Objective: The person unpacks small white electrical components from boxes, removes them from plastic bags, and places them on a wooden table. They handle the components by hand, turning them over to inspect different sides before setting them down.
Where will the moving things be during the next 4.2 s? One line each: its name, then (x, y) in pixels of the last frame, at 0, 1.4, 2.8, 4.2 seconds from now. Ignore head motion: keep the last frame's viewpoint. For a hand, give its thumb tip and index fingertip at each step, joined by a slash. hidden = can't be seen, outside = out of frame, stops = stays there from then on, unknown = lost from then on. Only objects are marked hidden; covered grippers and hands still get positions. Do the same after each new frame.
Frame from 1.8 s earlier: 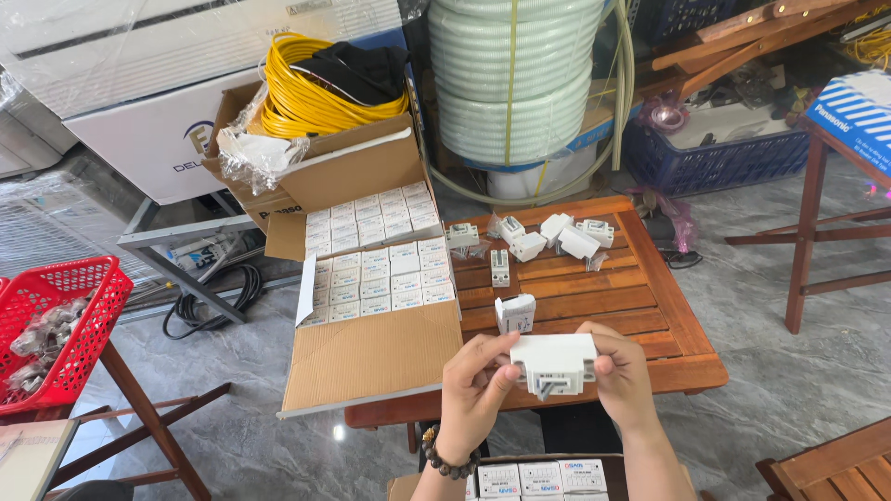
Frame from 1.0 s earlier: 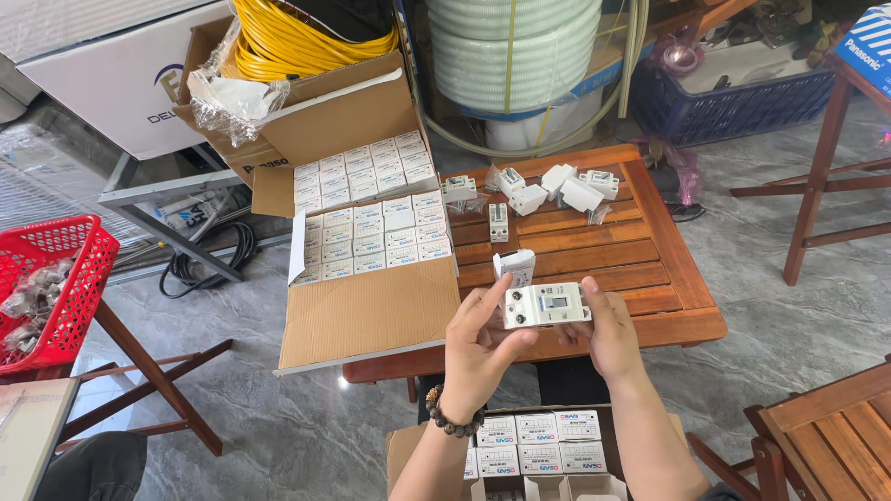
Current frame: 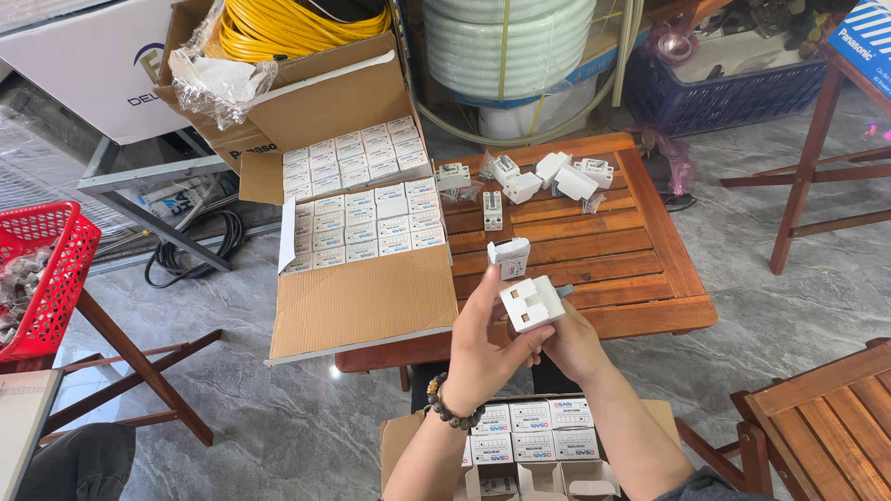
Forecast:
white circuit breaker: (533, 303) (527, 321) (496, 267) (500, 268)
small white OSAM product box: (508, 257) (508, 257) hidden (509, 292)
left hand: (543, 334)/(485, 266) (498, 310)/(487, 279) (488, 287)/(472, 260) (500, 274)/(481, 261)
right hand: (539, 294)/(527, 322) (546, 325)/(533, 274) (523, 275)/(519, 264) (517, 308)/(525, 304)

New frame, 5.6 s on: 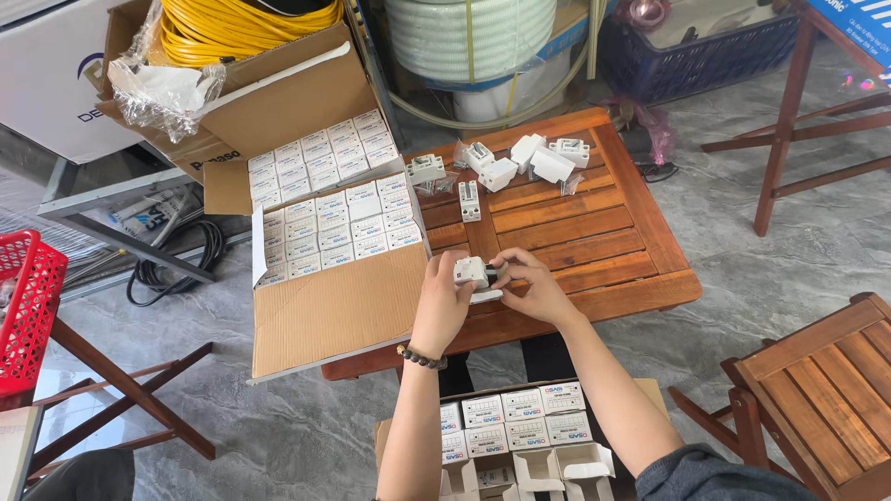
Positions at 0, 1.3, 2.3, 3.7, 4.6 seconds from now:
white circuit breaker: (471, 271) (475, 276) (491, 268) (496, 265) hidden
small white OSAM product box: (484, 287) (483, 288) (500, 274) (504, 272) (478, 270)
small clear bag of screws: (571, 184) (571, 184) (571, 184) (512, 223) (508, 224)
left hand: (471, 284)/(464, 254) (467, 290)/(473, 281) (513, 299)/(496, 278) (504, 280)/(495, 256) (495, 235)/(483, 212)
right hand: (499, 293)/(494, 289) (495, 295)/(494, 284) (550, 217)/(538, 206) (518, 225)/(521, 205) (528, 247)/(533, 238)

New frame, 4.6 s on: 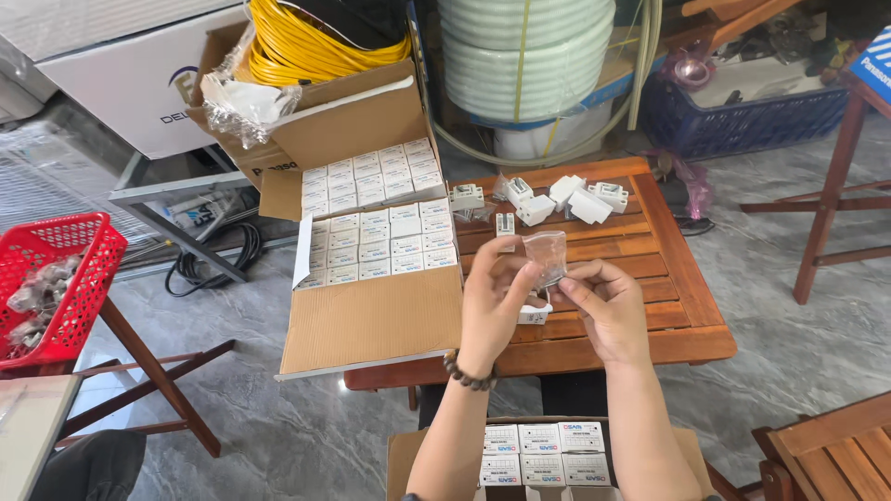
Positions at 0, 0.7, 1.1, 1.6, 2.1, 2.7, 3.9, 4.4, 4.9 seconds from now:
small clear bag of screws: (544, 260) (535, 285) (535, 295) (545, 289) (539, 296) (533, 296) (529, 297) (530, 272) (528, 285)
left hand: (533, 268)/(522, 245) (506, 307)/(523, 279) (521, 317)/(531, 301) (528, 316)/(532, 307) (527, 316)/(534, 310) (518, 305)/(515, 298) (518, 298)/(518, 295) (518, 279)/(515, 271) (523, 286)/(524, 279)
right hand: (561, 285)/(567, 276) (548, 299)/(539, 294) (544, 306)/(539, 301) (555, 300)/(548, 296) (546, 304)/(545, 293) (546, 308)/(543, 298) (544, 304)/(533, 295) (560, 265)/(547, 267) (535, 310)/(537, 284)

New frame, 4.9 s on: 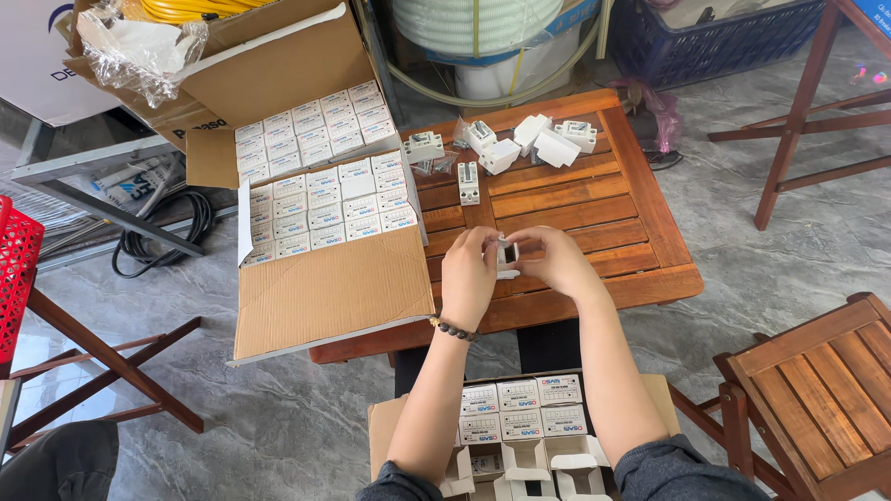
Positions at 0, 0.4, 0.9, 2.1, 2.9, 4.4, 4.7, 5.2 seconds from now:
small white OSAM product box: (507, 259) (514, 263) (516, 261) (514, 259) (506, 260) (542, 235) (553, 239) (559, 251)
small clear bag of screws: (500, 244) (514, 256) (515, 252) hidden hidden hidden hidden hidden
left hand: (494, 244)/(495, 237) (505, 255)/(511, 251) (506, 255)/(505, 241) (501, 266)/(513, 232) (483, 277)/(496, 245) (524, 272)/(522, 256) (519, 278)/(517, 265) (538, 302)/(541, 294)
right hand: (508, 268)/(509, 240) (515, 274)/(514, 245) (517, 272)/(514, 243) (526, 271)/(522, 230) (523, 284)/(512, 253) (585, 280)/(534, 232) (584, 282)/(539, 252) (581, 291)/(561, 281)

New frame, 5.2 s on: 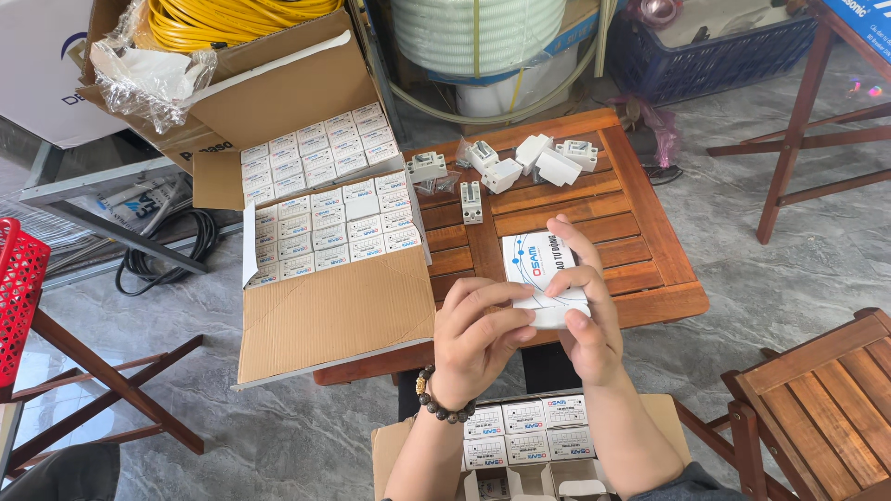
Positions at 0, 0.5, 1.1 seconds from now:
left hand: (532, 322)/(535, 314) (553, 336)/(553, 329) (537, 330)/(539, 323)
right hand: (574, 310)/(555, 300) (585, 320)/(587, 309) (582, 310)/(569, 305)

